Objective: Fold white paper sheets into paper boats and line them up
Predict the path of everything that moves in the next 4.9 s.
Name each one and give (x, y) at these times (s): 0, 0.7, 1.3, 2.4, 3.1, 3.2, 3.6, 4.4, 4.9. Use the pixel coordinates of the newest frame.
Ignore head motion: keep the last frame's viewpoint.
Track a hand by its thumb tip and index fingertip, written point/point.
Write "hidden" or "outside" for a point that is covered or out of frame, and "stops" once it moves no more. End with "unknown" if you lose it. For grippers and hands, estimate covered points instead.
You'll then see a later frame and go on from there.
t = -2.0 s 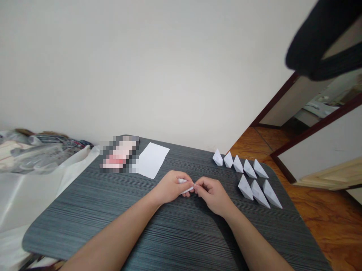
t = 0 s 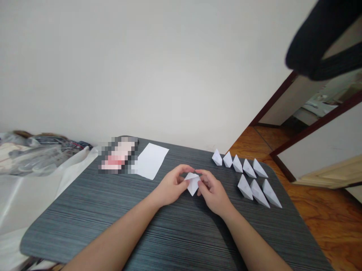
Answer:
folded white origami paper: (192, 183) (192, 178) (193, 178) (196, 192) (193, 183) stops
left hand: (192, 183)/(195, 172) (194, 181)/(195, 180) (194, 181)/(194, 183) (197, 194)/(194, 197) (195, 187)/(194, 190) (195, 185)/(194, 188) (192, 177)/(191, 188) stops
right hand: (199, 183)/(195, 174) (204, 181)/(197, 172) (201, 179)/(200, 189) (200, 180)/(198, 185) (200, 180)/(198, 182) (199, 181)/(198, 186) (198, 182)/(199, 188) (200, 181)/(198, 186) (198, 188)/(194, 186)

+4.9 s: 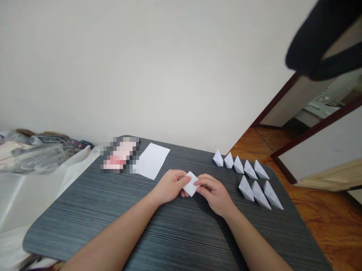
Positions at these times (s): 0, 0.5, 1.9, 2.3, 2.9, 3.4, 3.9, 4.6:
right hand: (198, 188)/(194, 186) (201, 181)/(199, 186) (202, 180)/(197, 178) (201, 180)/(199, 187) (197, 183)/(197, 191) (201, 180)/(201, 189) stops

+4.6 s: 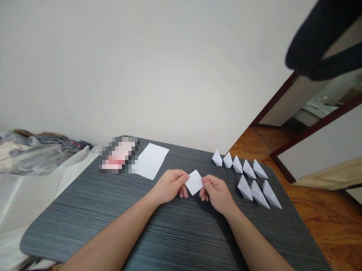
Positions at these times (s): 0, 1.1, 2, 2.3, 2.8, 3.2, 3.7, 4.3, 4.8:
left hand: (191, 176)/(189, 186) (193, 180)/(193, 189) (193, 180)/(192, 187) (192, 178)/(190, 186) (192, 181)/(194, 188) (195, 186)/(196, 190) (193, 183)/(194, 188) (194, 184)/(194, 188) (194, 185)/(193, 193)
right hand: (203, 178)/(202, 191) (203, 182)/(199, 183) (200, 184)/(195, 179) (198, 189)/(191, 185) (198, 187)/(194, 189) (200, 182)/(199, 185) (199, 183)/(196, 181) (199, 182)/(198, 192) (197, 184)/(196, 194)

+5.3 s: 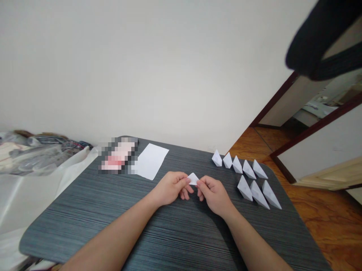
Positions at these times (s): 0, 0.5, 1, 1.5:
left hand: (192, 179)/(192, 188) (192, 178)/(192, 186) (191, 178)/(193, 183) (193, 179)/(193, 181)
right hand: (199, 182)/(200, 192) (200, 180)/(200, 191) (200, 180)/(201, 191) (196, 185)/(196, 186)

